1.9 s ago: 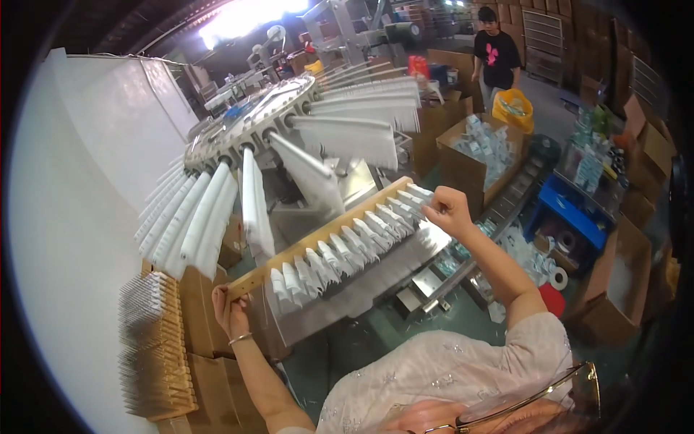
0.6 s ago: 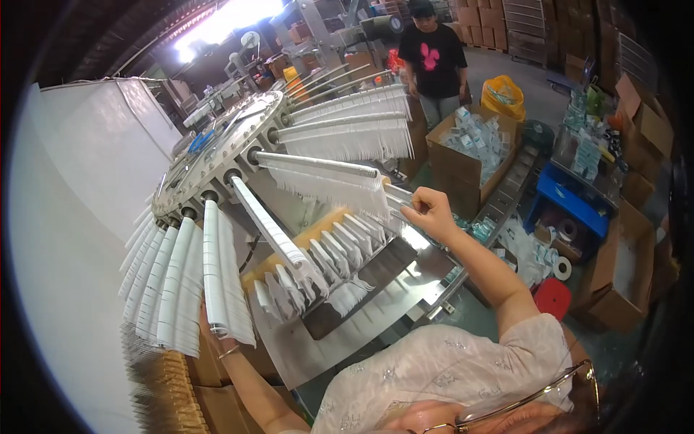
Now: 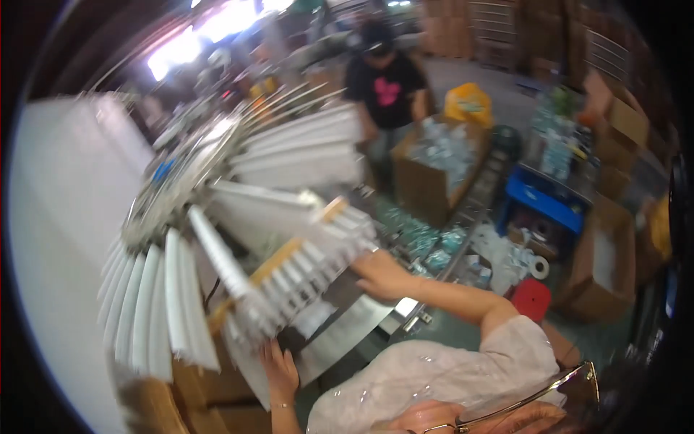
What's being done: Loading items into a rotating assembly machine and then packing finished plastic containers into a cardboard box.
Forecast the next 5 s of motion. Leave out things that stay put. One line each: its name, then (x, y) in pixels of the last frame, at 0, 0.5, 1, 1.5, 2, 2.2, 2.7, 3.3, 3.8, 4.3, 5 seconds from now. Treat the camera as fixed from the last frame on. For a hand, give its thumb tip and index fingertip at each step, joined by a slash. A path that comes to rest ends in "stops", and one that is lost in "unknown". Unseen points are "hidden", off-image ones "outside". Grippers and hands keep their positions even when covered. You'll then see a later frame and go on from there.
long metal transfer rod: hidden (338, 331) (321, 366) (301, 368) (306, 371) (309, 367) (323, 379) (295, 379) (296, 386) (305, 377) (302, 352)
bunch of white floss picks: (314, 318) (329, 340) (341, 369) (319, 374) (329, 379) (333, 376) (335, 416) (279, 408) (287, 424) (280, 400) (279, 366)
left hand: (286, 350)/(277, 339) (275, 346)/(281, 345) (299, 366)/(302, 364) (235, 345)/(238, 342) (230, 336)/(230, 330) (226, 334)/(227, 329) (248, 310)/(250, 303) (255, 301)/(258, 300) (256, 301)/(257, 300) (268, 318)/(273, 308) (270, 304)/(274, 295)
right hand: (366, 282)/(359, 263) (389, 308)/(385, 306) (364, 373)/(352, 370) (366, 392)/(354, 382) (378, 402)/(366, 392) (381, 397)/(370, 387) (391, 413)/(380, 409) (344, 428)/(338, 423) outside (360, 431)/(348, 430) (339, 414)/(328, 411)

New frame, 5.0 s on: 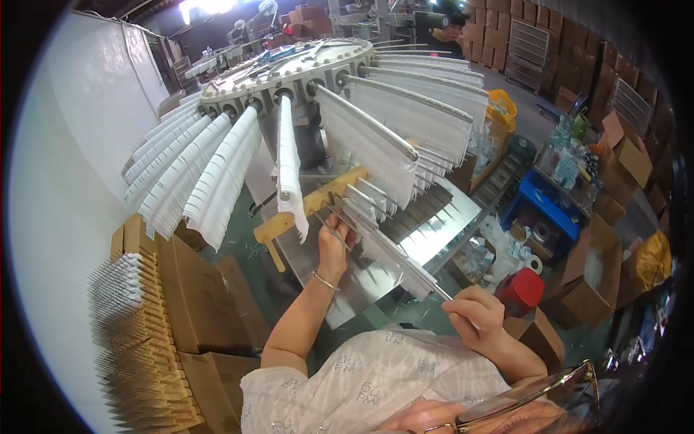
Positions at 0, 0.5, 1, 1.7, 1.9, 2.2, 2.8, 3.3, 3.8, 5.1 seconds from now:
long metal transfer rod: (401, 255) (419, 265) (496, 282) (536, 194) (534, 186) (526, 182) (507, 128) (469, 63) (417, 55) hidden
bunch of white floss picks: (395, 260) (416, 271) (502, 287) (543, 198) (542, 184) (536, 181) (518, 127) (477, 68) (427, 60) hidden
left hand: (350, 216)/(353, 208) (362, 233)/(363, 220) (437, 243)/(449, 231) (484, 182)/(485, 176) (483, 176)/(483, 171) (477, 171)/(479, 170) (469, 123)/(467, 121) (430, 63)/(431, 51) (488, 153)/(492, 141) (430, 230)/(424, 230)
right hand: (454, 310)/(450, 304) (472, 313)/(464, 307) (547, 312)/(539, 309) (577, 196)/(572, 204) (574, 186)/(568, 195) (567, 178)/(562, 187) (542, 128)/(536, 132) (501, 68)/(494, 68) (450, 53)/(442, 55) unknown

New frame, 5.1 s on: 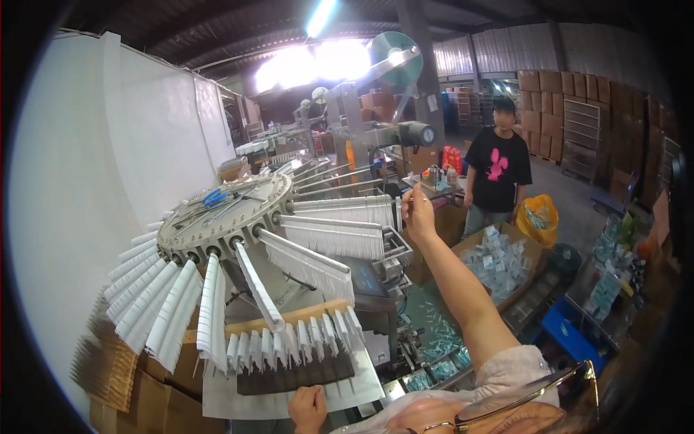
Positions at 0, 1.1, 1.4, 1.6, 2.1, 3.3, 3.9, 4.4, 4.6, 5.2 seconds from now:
long metal transfer rod: hidden (453, 208) (444, 314) (442, 332) (401, 354) (400, 351) (367, 397) (269, 414) (241, 421) (259, 428)
bunch of white floss picks: hidden hidden hidden hidden hidden hidden hidden (277, 349) (277, 349) (332, 422)
left hand: (320, 391)/(318, 388) (331, 391)/(335, 386) (416, 361)/(422, 357) (426, 346)/(431, 336) (370, 387)/(374, 373) (368, 389)/(368, 372) (318, 420)/(330, 419) (241, 353)/(248, 345) (251, 342)/(256, 339) (258, 356)/(267, 351)

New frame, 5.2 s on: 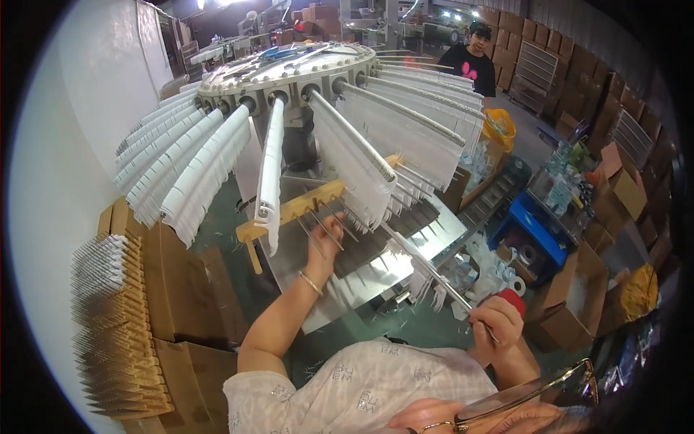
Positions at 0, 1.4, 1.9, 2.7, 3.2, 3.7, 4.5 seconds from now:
long metal transfer rod: (436, 276) (468, 268) (507, 257) (540, 198) (523, 160) (480, 121) (439, 69)
bunch of white floss picks: (426, 278) (457, 279) (484, 263) (515, 217) (501, 182) (461, 144) (401, 90)
left hand: (344, 226)/(349, 219) (402, 247)/(409, 217) (463, 226)/(469, 218) (502, 182)/(502, 173) (483, 146)/(482, 140) (443, 118)/(442, 114) (479, 136)/(484, 123)
right hand: (476, 318)/(476, 310) (531, 314)/(522, 309) (557, 274)/(547, 275) (578, 204)/(570, 211) (559, 164)/(551, 170) (512, 120)/(507, 123) (462, 73)/(456, 73)

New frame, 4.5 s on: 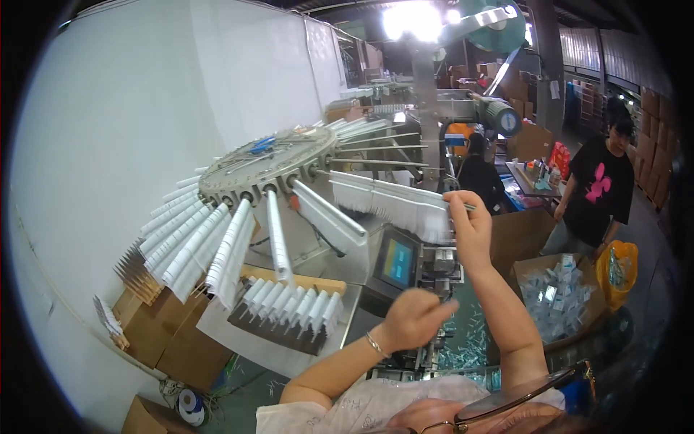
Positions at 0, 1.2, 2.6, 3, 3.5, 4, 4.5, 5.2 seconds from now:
long metal transfer rod: (399, 189) (390, 182) (418, 196) (489, 211) (341, 365) (231, 354) (221, 340) (228, 361)
bunch of white floss picks: (390, 203) (371, 194) (369, 192) (369, 192) (369, 192) hidden hidden hidden
bunch of white floss picks: hidden hidden hidden hidden hidden (259, 296) (259, 296) (251, 372)
left hand: (434, 314)/(449, 300) (299, 357)/(303, 353) (294, 358)/(298, 355) (299, 355)/(301, 352) (268, 347)/(272, 345) (275, 292)/(277, 288) (254, 331)/(260, 327) (266, 323)/(280, 324)
right hand: (456, 199)/(449, 198) (466, 185)/(450, 202) (497, 193)/(478, 208) (570, 225)/(550, 237) (406, 420)/(398, 414) (212, 401)/(216, 396) (212, 375)/(209, 367) (216, 396)/(213, 391)

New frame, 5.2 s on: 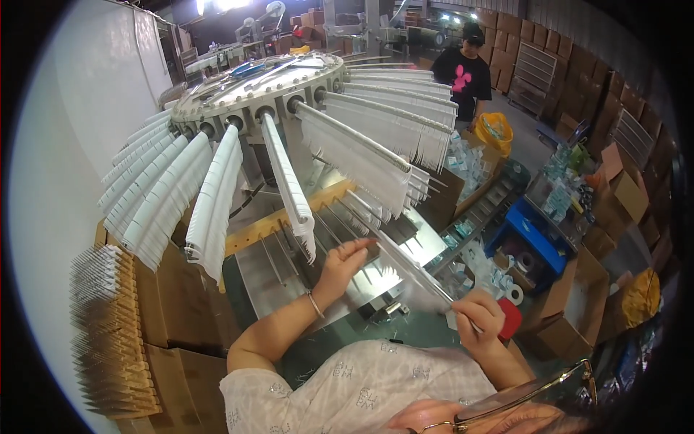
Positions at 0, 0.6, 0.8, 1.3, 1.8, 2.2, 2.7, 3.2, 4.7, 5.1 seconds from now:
long metal transfer rod: (423, 273) (434, 269) (448, 270) (450, 261) (529, 232) (520, 200) (477, 163) (444, 88) (370, 71) (368, 70)
bunch of white floss picks: (418, 282) (428, 276) (437, 278) (443, 276) (502, 251) (491, 217) (462, 184) (417, 111) (335, 94) (337, 91)
left hand: (361, 246)/(368, 237) (369, 231)/(371, 222) (365, 230)/(360, 212) (387, 252)/(399, 223) (474, 208)/(481, 208) (470, 187)/(472, 182) (436, 160)/(437, 156) (409, 88)/(410, 81) (398, 244)/(396, 242) (404, 238)/(401, 237)
right hand: (459, 311)/(459, 303) (471, 311)/(472, 306) (480, 307)/(480, 302) (508, 305)/(501, 299) (576, 253)/(566, 252) (560, 199)/(551, 205) (516, 158)/(510, 163) (476, 92)/(472, 95) (410, 61)/(405, 71) (411, 60)/(407, 70)

